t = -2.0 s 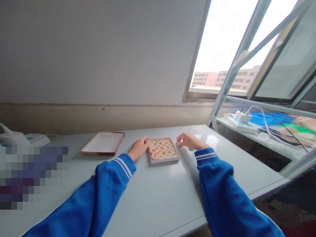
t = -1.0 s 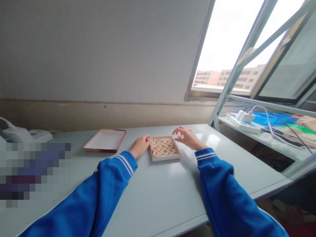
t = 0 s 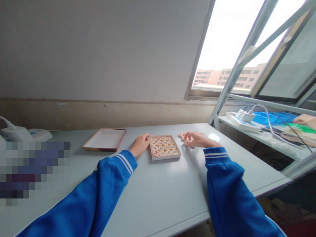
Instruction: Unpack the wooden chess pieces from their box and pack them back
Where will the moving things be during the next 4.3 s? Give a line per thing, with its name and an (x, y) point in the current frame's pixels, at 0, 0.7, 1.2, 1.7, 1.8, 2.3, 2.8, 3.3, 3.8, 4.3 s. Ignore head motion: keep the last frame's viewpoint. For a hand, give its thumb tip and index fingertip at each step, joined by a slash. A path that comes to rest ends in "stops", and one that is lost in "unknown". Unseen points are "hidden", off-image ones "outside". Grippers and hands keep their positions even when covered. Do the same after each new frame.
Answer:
round wooden piece with red character: (155, 153) (157, 150) (190, 146) (191, 146) (190, 147) hidden hidden hidden hidden hidden
round wooden piece with black character: hidden hidden (169, 139) (169, 139) (169, 139) (169, 139) (167, 137) (165, 138) (168, 133) (176, 135)
right hand: (188, 144)/(185, 141) (159, 154)/(157, 150) (190, 147)/(192, 144) (190, 148)/(189, 145) (190, 148)/(189, 144) (184, 141)/(181, 140) (167, 137)/(166, 137) (165, 138)/(165, 136) (168, 134)/(168, 132) (174, 135)/(174, 135)

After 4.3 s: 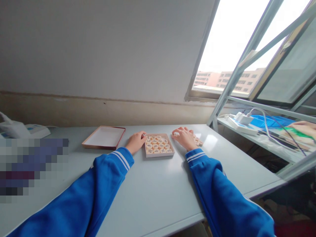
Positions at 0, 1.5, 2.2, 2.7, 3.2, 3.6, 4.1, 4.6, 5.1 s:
round wooden piece with black character: (166, 142) (178, 138) hidden hidden hidden hidden hidden hidden hidden
round wooden piece with black character: (167, 145) (167, 145) (168, 145) (179, 141) hidden hidden hidden hidden hidden
round wooden piece with black character: (168, 150) (168, 150) (168, 150) (168, 150) (168, 150) (169, 152) (177, 144) (182, 148) hidden
right hand: (174, 135)/(174, 135) (176, 140)/(177, 137) (166, 148)/(167, 144) (178, 140)/(179, 140) (173, 142)/(173, 141) (170, 153)/(168, 151) (177, 143)/(176, 141) (181, 147)/(182, 145) (163, 141)/(158, 138)

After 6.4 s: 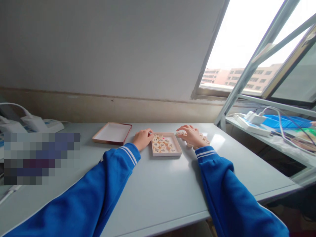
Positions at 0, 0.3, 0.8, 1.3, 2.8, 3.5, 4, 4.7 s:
round wooden piece with black character: (166, 142) (166, 140) (167, 139) (179, 139) hidden hidden hidden hidden
round wooden piece with black character: hidden hidden hidden (169, 147) (179, 142) hidden hidden hidden
round wooden piece with black character: hidden hidden hidden (172, 150) (172, 150) (170, 148) (185, 144) (186, 146)
right hand: (178, 134)/(176, 132) (168, 142)/(165, 140) (167, 139)/(167, 138) (179, 137)/(179, 137) (181, 142)/(179, 140) (173, 150)/(169, 148) (186, 148)/(186, 145) (185, 146)/(185, 144)

